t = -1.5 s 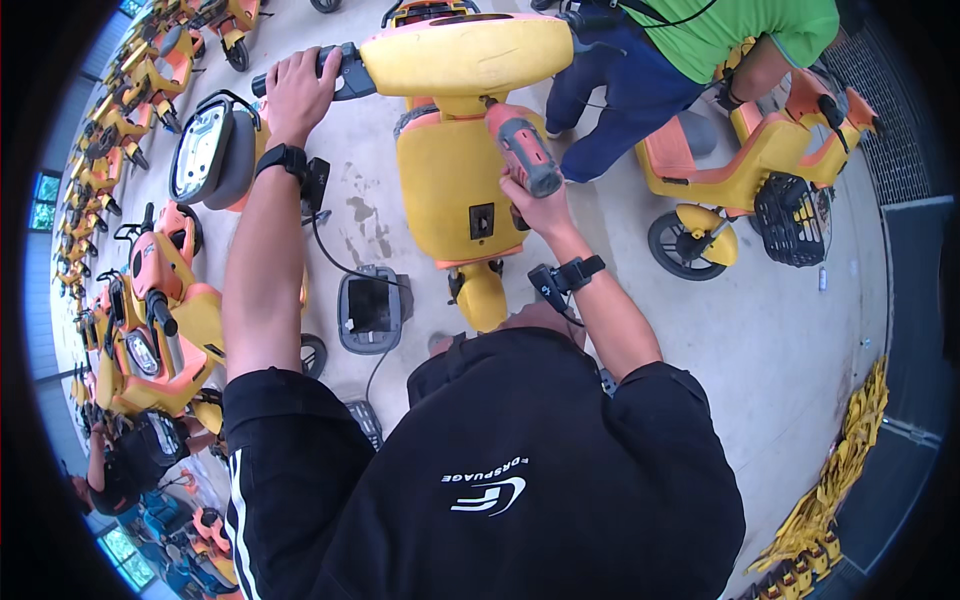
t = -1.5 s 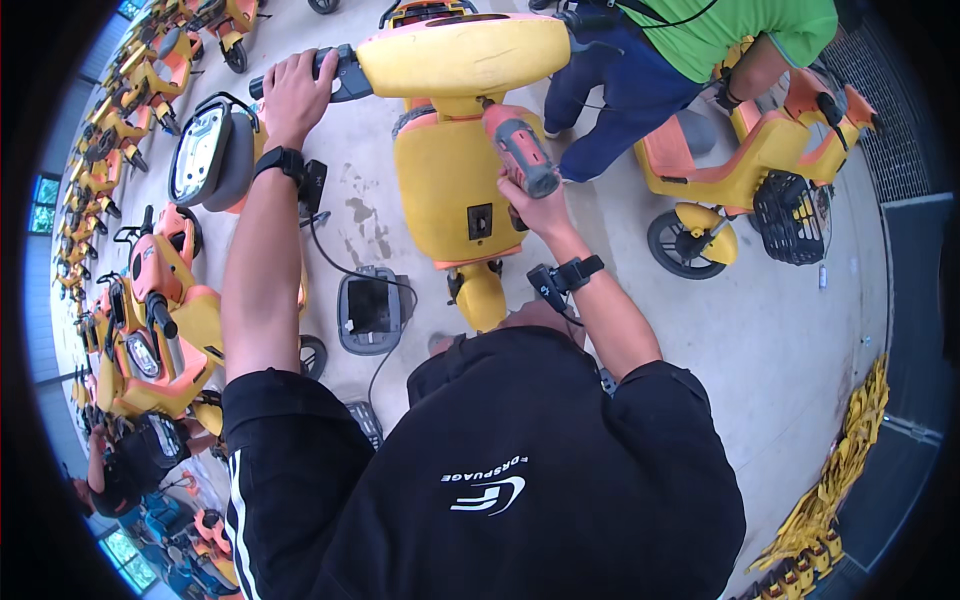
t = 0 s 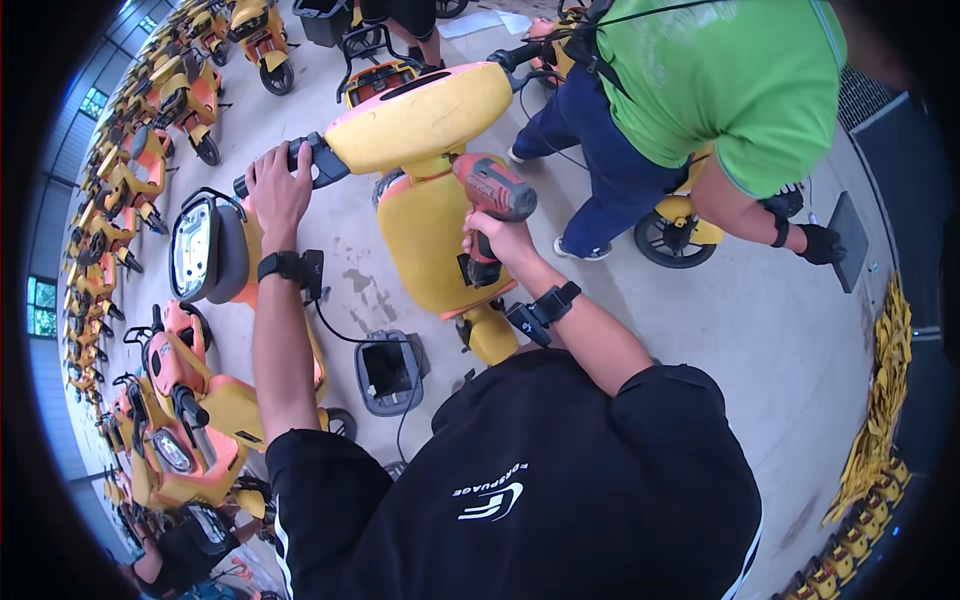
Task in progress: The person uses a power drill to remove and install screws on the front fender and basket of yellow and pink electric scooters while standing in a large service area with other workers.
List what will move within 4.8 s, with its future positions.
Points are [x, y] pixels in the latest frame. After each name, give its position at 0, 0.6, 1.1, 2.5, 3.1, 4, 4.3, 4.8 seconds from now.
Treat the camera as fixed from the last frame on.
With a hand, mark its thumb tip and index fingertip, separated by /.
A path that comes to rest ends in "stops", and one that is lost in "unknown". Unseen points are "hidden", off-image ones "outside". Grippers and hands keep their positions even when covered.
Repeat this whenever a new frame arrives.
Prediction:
red cordless power drill: [494, 195] [505, 197] [506, 198] [677, 324] [660, 167] [650, 307] [632, 275] [608, 291]
left hand: [309, 149]/[289, 143] [349, 182]/[339, 175] [443, 163]/[455, 156] [422, 178]/[426, 168] [418, 176]/[428, 172] [476, 177]/[485, 179] [490, 270]/[497, 282] [385, 396]/[405, 401]
right hand: [473, 221]/[473, 216] [485, 224]/[481, 217] [498, 229]/[491, 217] [671, 334]/[670, 338] [650, 178]/[650, 183] [651, 323]/[654, 327] [637, 289]/[639, 291] [614, 304]/[620, 305]

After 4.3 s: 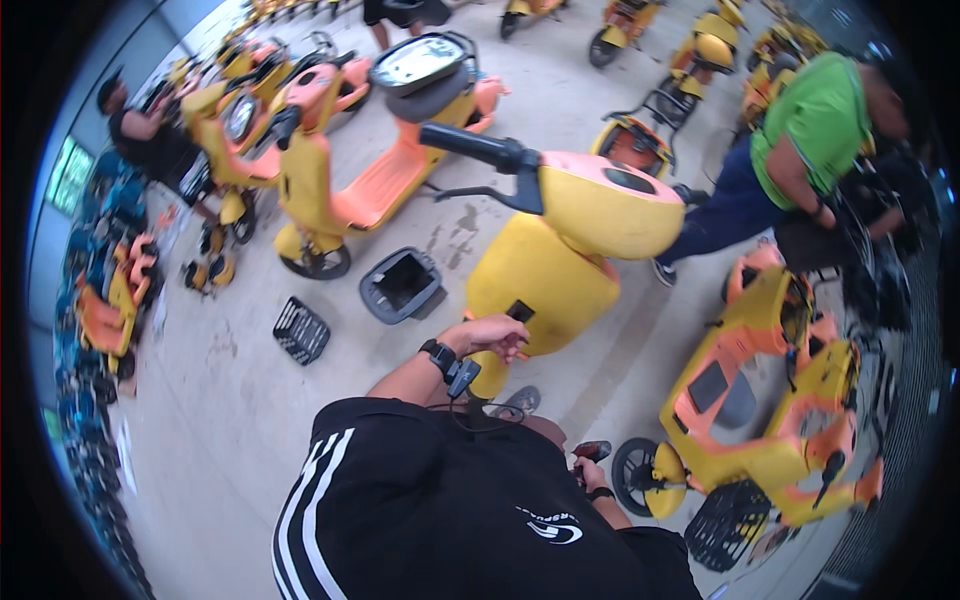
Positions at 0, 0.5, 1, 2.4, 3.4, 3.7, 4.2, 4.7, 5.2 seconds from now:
red cordless power drill: [590, 453] [565, 440] [525, 453] [454, 485] hidden hidden hidden [453, 458] [376, 528]
gray plastic seat bucket: [402, 285] [402, 285] [402, 285] [402, 285] [366, 295] [321, 311] [307, 350] [311, 332] [359, 299]
left hand: [528, 333]/[521, 344] [380, 294]/[385, 313] [247, 281]/[252, 271] [357, 341]/[362, 344] [361, 300]/[363, 301] [330, 313]/[333, 313] [307, 343]/[310, 343] [304, 364]/[308, 364] [323, 284]/[326, 287]
right hand: [580, 464]/[579, 466] [556, 451]/[557, 456] [514, 460]/[518, 468] [444, 486]/[444, 489] [423, 450]/[425, 455] [436, 401]/[440, 406] [438, 404]/[443, 410] [442, 463]/[445, 471] [361, 519]/[356, 522]

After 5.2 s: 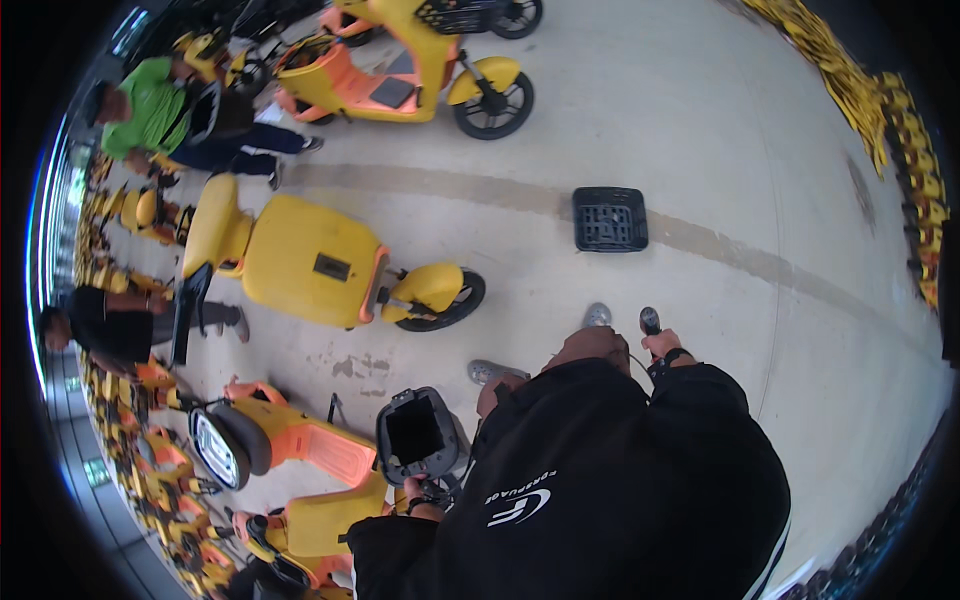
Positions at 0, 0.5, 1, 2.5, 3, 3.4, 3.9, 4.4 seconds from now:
red cordless power drill: [650, 325] [682, 379] [710, 275] [689, 35] [675, 7] outside outside outside
gray plastic seat bucket: [418, 435] [444, 293] [479, 156] [556, 54] [541, 16] [573, 10] [593, 25] [560, 41]
left hand: [424, 476]/[426, 473] [395, 334]/[396, 333] [452, 198]/[452, 202] [552, 76]/[549, 74] [560, 32]/[560, 32] [593, 17]/[590, 20] [614, 30]/[611, 33] [591, 40]/[586, 46]
right hand: [646, 345]/[656, 350] [672, 389]/[675, 395] [699, 285]/[702, 294] [691, 39]/[694, 44] [676, 6]/[681, 13] outside outside outside

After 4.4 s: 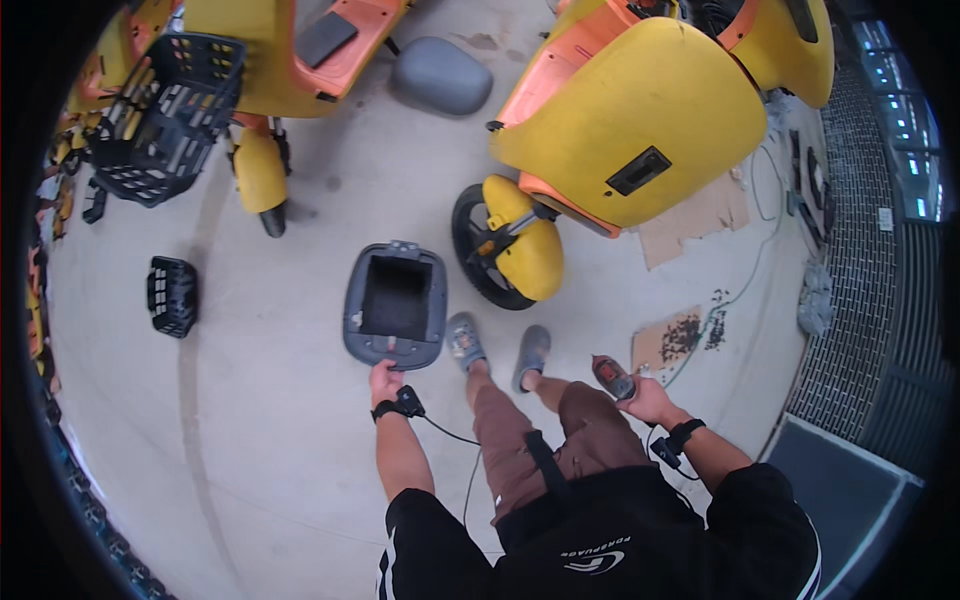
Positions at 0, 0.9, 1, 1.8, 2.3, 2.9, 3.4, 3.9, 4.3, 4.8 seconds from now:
red cordless power drill: [614, 378] [708, 254] [714, 244] [736, 194] [745, 235] [734, 152] [749, 141] [759, 139] [773, 146] [790, 147]
gray plastic seat bucket: [396, 304] [470, 344] stops
yellow and pink scooter handlebar: [792, 45] [792, 45] [792, 45] [772, 43] [717, 28] [740, 25] [738, 27] [753, 29] [764, 31] [768, 28]
left hand: [395, 360]/[395, 347] [676, 269]/[648, 255] [708, 253]/[675, 241] outside outside outside outside outside outside outside
right hand: [622, 404]/[629, 386] [717, 282]/[732, 246] [724, 270]/[739, 233] [734, 226]/[733, 208] [739, 264]/[743, 245] [729, 185]/[742, 158] [736, 168]/[747, 144] [737, 148]/[735, 140] [748, 145]/[745, 134] [771, 128]/[761, 120]

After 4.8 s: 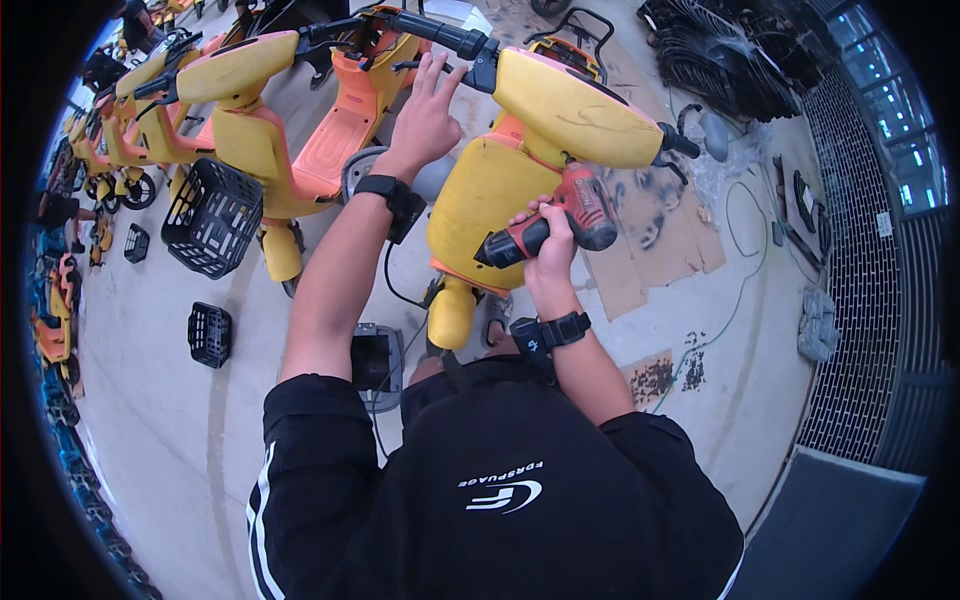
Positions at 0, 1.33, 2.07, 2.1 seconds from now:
red cordless power drill: [578, 213] [591, 240] [508, 315] [498, 318]
left hand: [445, 114]/[469, 68] [549, 152]/[567, 159] [460, 251]/[461, 265] [466, 268]/[462, 286]
right hand: [548, 207]/[548, 202] [567, 266]/[567, 247] [524, 337]/[529, 313] [514, 339]/[519, 313]

